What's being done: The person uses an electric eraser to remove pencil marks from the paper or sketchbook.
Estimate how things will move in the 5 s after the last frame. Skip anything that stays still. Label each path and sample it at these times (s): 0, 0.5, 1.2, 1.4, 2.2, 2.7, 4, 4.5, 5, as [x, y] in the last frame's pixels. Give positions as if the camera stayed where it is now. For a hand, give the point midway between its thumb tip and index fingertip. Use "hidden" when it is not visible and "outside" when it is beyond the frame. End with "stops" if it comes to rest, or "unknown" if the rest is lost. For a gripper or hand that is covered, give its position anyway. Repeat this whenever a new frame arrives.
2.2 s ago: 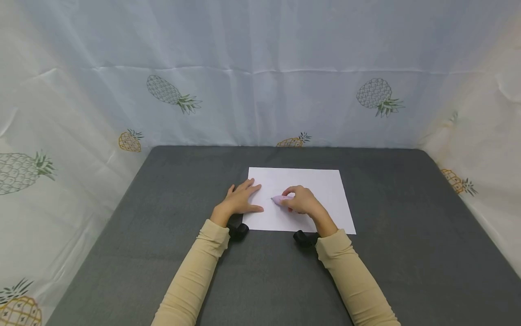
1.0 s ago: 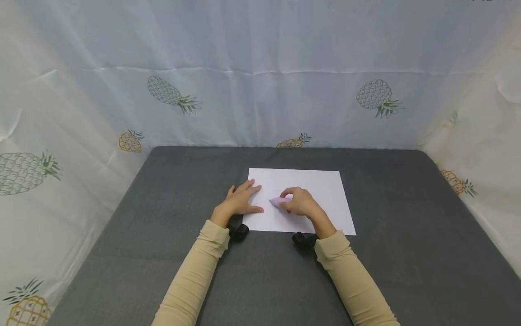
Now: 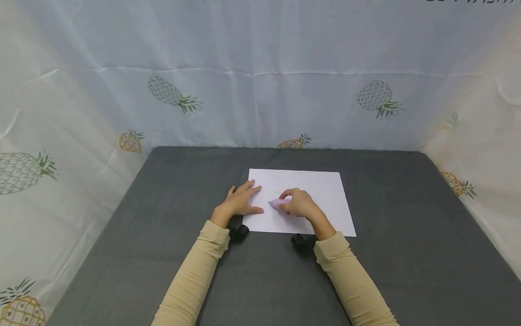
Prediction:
light purple electric eraser: [282, 204] [280, 201] [279, 202] [280, 201] [282, 202] [285, 200] [293, 198] [299, 193] [313, 192]
right hand: [279, 204] [278, 203] [277, 204] [278, 203] [279, 202] [284, 202] [292, 199] [298, 197] [315, 195]

